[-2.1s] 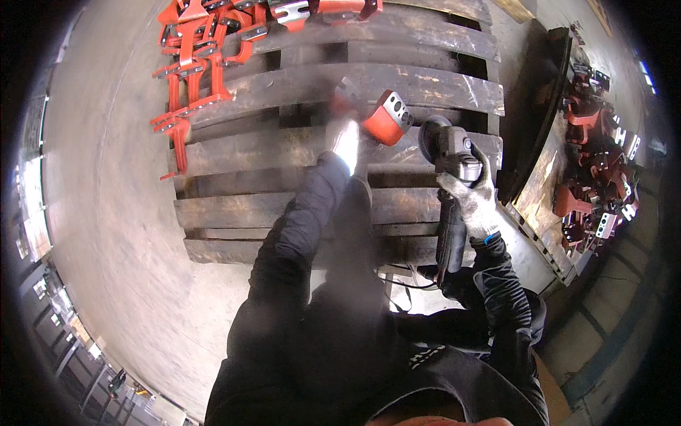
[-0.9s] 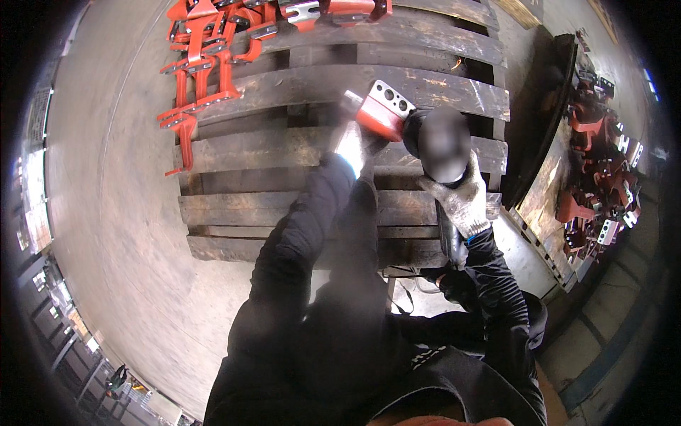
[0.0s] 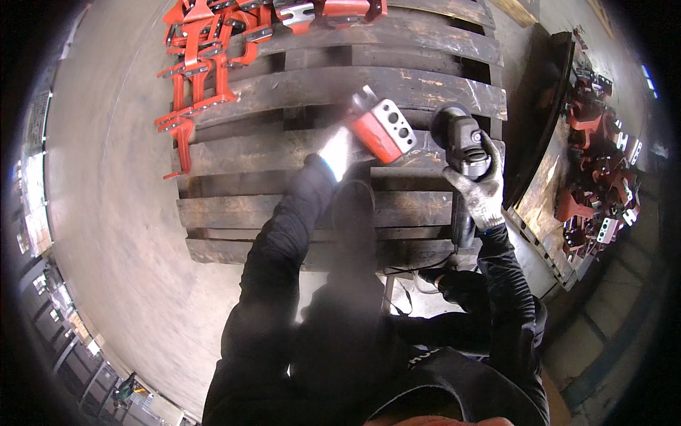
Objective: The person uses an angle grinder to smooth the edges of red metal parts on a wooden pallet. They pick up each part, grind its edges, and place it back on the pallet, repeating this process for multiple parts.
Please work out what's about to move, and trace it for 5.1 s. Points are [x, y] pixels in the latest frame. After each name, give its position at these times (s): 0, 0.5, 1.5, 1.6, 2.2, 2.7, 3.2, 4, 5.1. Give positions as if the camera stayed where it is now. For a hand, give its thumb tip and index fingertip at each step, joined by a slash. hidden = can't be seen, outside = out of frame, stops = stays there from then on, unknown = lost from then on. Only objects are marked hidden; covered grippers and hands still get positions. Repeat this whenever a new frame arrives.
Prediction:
black angle grinder: [466, 170] [467, 167] [446, 196] [443, 203] [434, 193] [440, 179] stops
red metal bracket with silver ends: [375, 128] [413, 134] [410, 133] [407, 133] [415, 132] stops
left hand: [356, 113]/[367, 113] [401, 140]/[390, 119] [398, 141]/[390, 124] [394, 141]/[387, 124] [398, 139]/[392, 120] stops
right hand: [446, 172]/[477, 136] [447, 161]/[471, 129] [440, 186]/[436, 166] [433, 200]/[442, 172] [417, 196]/[441, 163] [416, 165]/[446, 135] [415, 174]/[437, 143] [423, 175]/[449, 145] [422, 178]/[444, 143]

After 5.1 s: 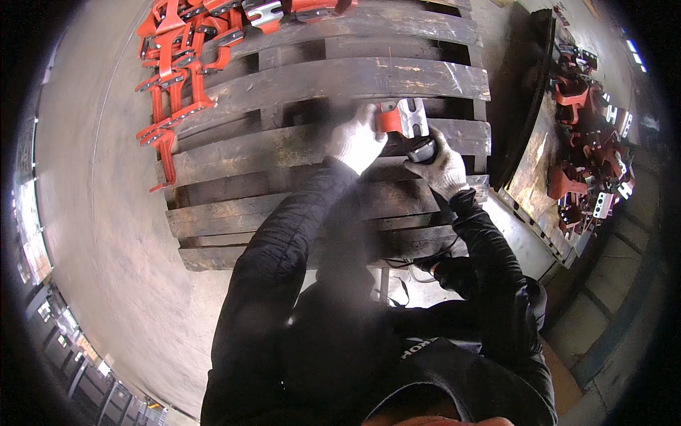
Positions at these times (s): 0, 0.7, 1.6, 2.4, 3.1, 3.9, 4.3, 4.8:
black angle grinder: [429, 165] [517, 222] [540, 232] [501, 204] [490, 194] [493, 209] [483, 203] [494, 172]
red metal bracket with silver ends: [397, 119] [373, 117] hidden hidden hidden hidden hidden hidden
red metal bracket with silver ends: [264, 15] [264, 15] [264, 15] [264, 15] outside [385, 107] [382, 115] [409, 130]
left hand: [380, 130]/[371, 108] [372, 116]/[347, 88] unknown
right hand: [407, 165]/[427, 128] [516, 210]/[532, 193] [552, 223]/[556, 210] [509, 185]/[512, 176] [497, 180]/[503, 169] [495, 196]/[509, 181] [481, 187]/[502, 163] [484, 156]/[494, 129]

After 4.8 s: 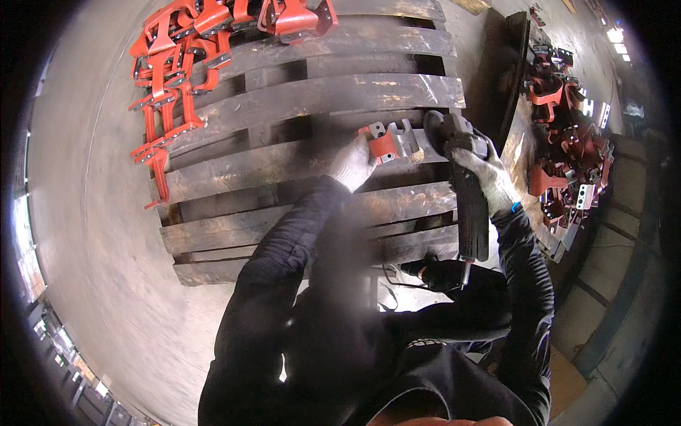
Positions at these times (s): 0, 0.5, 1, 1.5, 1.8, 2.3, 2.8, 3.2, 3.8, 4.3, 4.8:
black angle grinder: [466, 176] [459, 181] [450, 197] [444, 198] [448, 210] [444, 174] [447, 178] [449, 177] [459, 206] [423, 164] [430, 178]
red metal bracket with silver ends: [385, 143] [386, 144] [386, 142] [386, 142] [385, 143] [383, 144] [384, 143] [382, 144] [377, 123] [371, 174] [369, 169]
left hand: [376, 155]/[371, 137] [380, 149]/[377, 137] [381, 153]/[374, 134] [376, 153]/[374, 135] [376, 147]/[374, 133] [376, 155]/[373, 135] [375, 148]/[377, 135] [375, 142]/[379, 137] [368, 142]/[353, 122] [365, 170]/[368, 168] [355, 158]/[363, 162]
right hand: [455, 162]/[464, 136] [448, 182]/[445, 156] [427, 195]/[453, 152] [417, 198]/[443, 152] [426, 212]/[449, 165] [417, 171]/[436, 127] [422, 176]/[443, 130] [440, 166]/[441, 140] [454, 190]/[466, 167] [404, 158]/[428, 121] [414, 174]/[433, 139]

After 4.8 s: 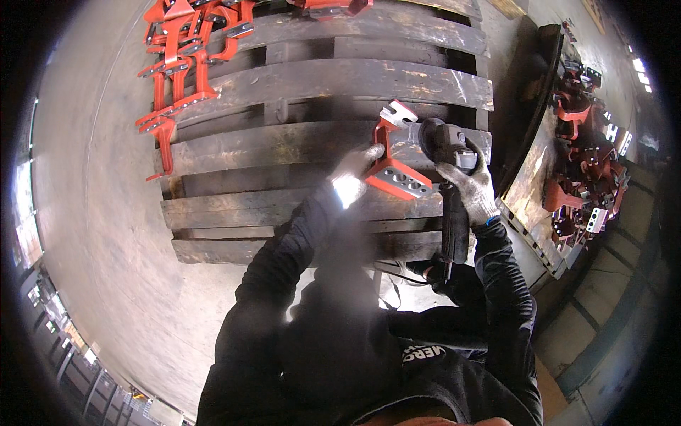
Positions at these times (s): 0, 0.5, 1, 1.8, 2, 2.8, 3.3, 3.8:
black angle grinder: [454, 179] [430, 153] [429, 154] [451, 172] [458, 180] [442, 176] [440, 192] [427, 157]
red metal bracket with silver ends: [390, 160] [403, 165] [404, 167] [386, 143] [358, 121] [360, 115] [359, 115] [374, 109]
left hand: [379, 146]/[385, 152] [389, 159]/[402, 157] [395, 169]/[401, 163] [367, 137]/[377, 138] [348, 107]/[344, 110] [347, 106]/[346, 106] [346, 110]/[355, 113] [363, 103]/[368, 112]
right hand: [439, 172]/[462, 138] [414, 173]/[436, 127] [415, 173]/[430, 129] [433, 176]/[459, 141] [440, 180]/[472, 146] [427, 173]/[452, 132] [430, 181]/[445, 150] [405, 161]/[444, 116]

